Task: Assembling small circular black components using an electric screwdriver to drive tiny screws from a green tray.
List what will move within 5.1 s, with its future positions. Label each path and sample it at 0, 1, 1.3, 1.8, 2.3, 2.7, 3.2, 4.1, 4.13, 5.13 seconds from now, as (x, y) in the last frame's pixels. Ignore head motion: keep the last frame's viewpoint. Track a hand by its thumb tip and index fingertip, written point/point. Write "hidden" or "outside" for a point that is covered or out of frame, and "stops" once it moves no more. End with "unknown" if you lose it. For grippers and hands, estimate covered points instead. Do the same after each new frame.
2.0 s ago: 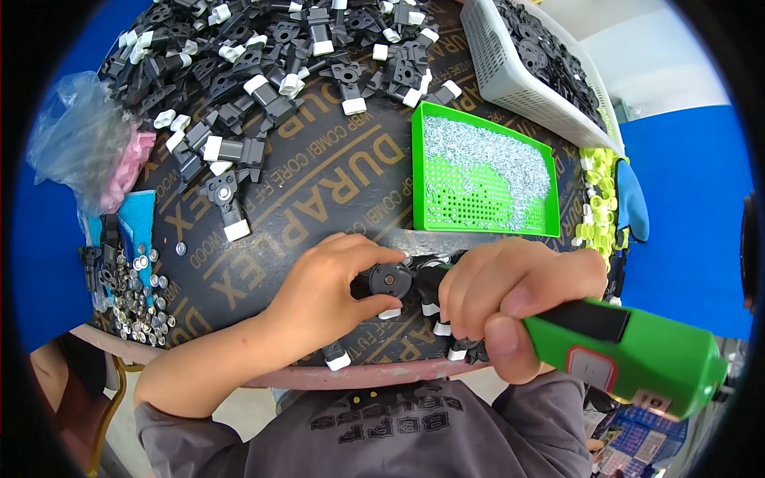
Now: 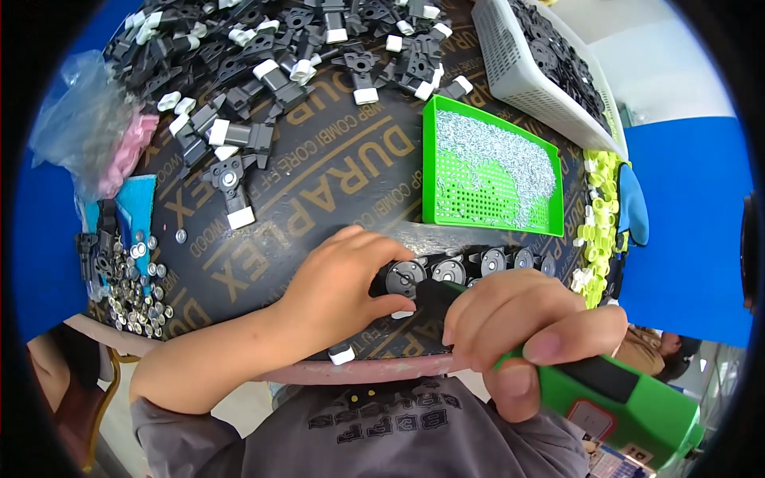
green electric screwdriver: (586, 388) (595, 364) (620, 345) (619, 221) (644, 279) (587, 389) (582, 388) (603, 385) (602, 385) (586, 395)
left hand: (396, 301)/(404, 256) (401, 305)/(404, 259) (399, 302)/(403, 260) (401, 309)/(400, 263) (399, 306)/(399, 261) (400, 305)/(404, 258) (400, 304)/(406, 256) (398, 307)/(405, 294) (398, 307)/(405, 294) (401, 304)/(410, 257)
right hand: (482, 384)/(550, 340) (443, 362)/(486, 335) (537, 350)/(586, 307) (565, 176)/(582, 161) (632, 258)/(642, 230) (487, 401)/(544, 372) (481, 386)/(536, 366) (549, 423)/(599, 378) (548, 422)/(598, 378) (457, 376)/(504, 360)

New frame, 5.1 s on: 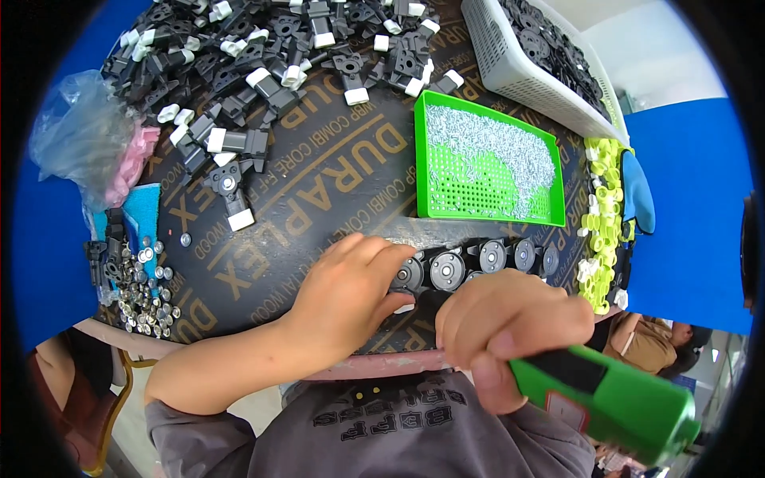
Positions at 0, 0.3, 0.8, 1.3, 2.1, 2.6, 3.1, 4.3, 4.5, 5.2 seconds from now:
green electric screwdriver: (580, 385) (629, 366) (667, 264) (660, 251) (649, 266) (651, 264) (649, 261) (621, 205) (628, 213) (564, 398)
black base with white tab: (345, 344) (345, 344) (345, 344) (345, 344) (334, 336) (336, 331) (341, 339) (398, 324) stops
black disc cover: hidden hidden hidden hidden (322, 317) (326, 311) (334, 319) (394, 308) stops
left hand: (401, 298)/(407, 251) (397, 295)/(405, 250) (496, 140)/(501, 104) (499, 22)/(496, 15) (312, 315)/(311, 296) (341, 335)/(322, 289) (332, 340)/(348, 290) (393, 331)/(394, 283) (394, 331)/(395, 282) (401, 327)/(396, 283)
right hand: (447, 365)/(489, 348) (529, 370)/(587, 326) (642, 247)/(650, 229) (626, 229)/(641, 214) (631, 244)/(641, 220) (633, 240)/(643, 218) (628, 237)/(638, 218) (587, 166)/(602, 157) (602, 176)/(620, 166) (479, 399)/(536, 375)

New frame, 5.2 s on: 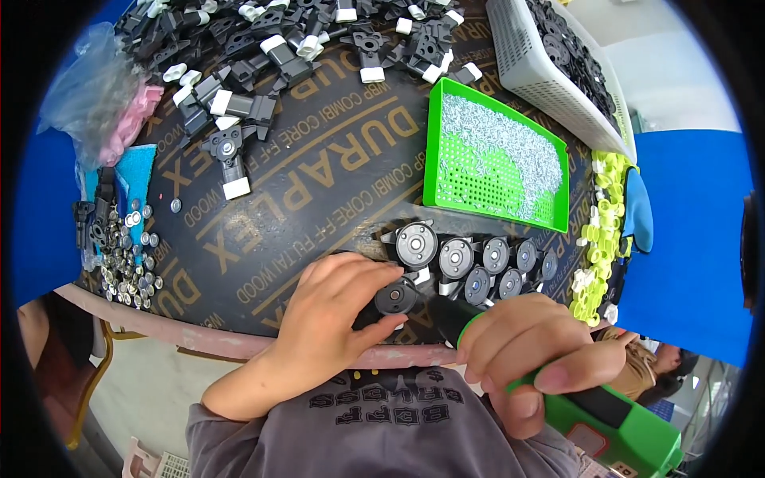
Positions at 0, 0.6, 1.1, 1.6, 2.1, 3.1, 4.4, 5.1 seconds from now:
green electric screwdriver: (574, 406) (638, 356) (627, 232) (621, 354) (570, 390) (641, 263) (567, 417) (572, 409)
right hand: (482, 403)/(548, 380) (596, 350)/(633, 309) (590, 183)/(611, 172) (612, 383)/(651, 340) (497, 403)/(547, 384) (617, 229)/(636, 215) (493, 430)/(546, 411) (471, 412)/(524, 400)

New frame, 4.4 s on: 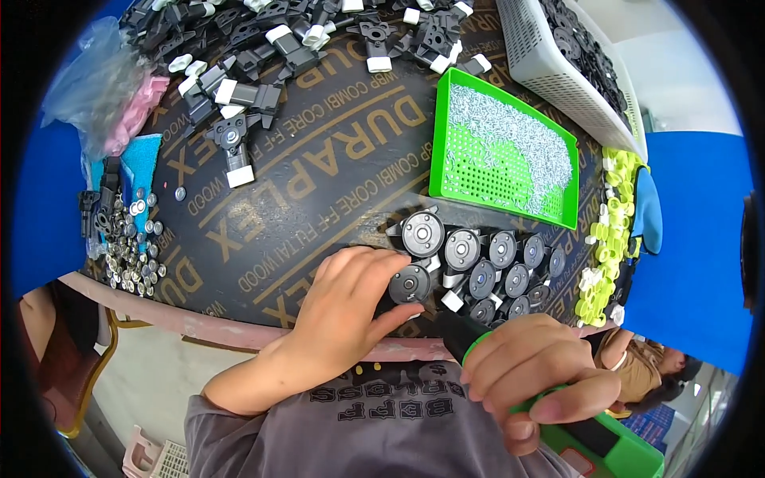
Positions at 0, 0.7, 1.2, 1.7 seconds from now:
green electric screwdriver: (564, 421) (570, 412) (691, 341) (684, 205)
black base with white tab: (410, 299) (408, 301) (408, 297) (408, 274)
black disc cover: (409, 284) (407, 284) (409, 278) (406, 249)
left hand: (408, 310)/(407, 257) (406, 309)/(405, 259) (412, 306)/(406, 257) (403, 276)/(399, 227)
right hand: (488, 429)/(542, 413) (466, 410)/(520, 400) (678, 308)/(696, 285) (618, 202)/(625, 179)

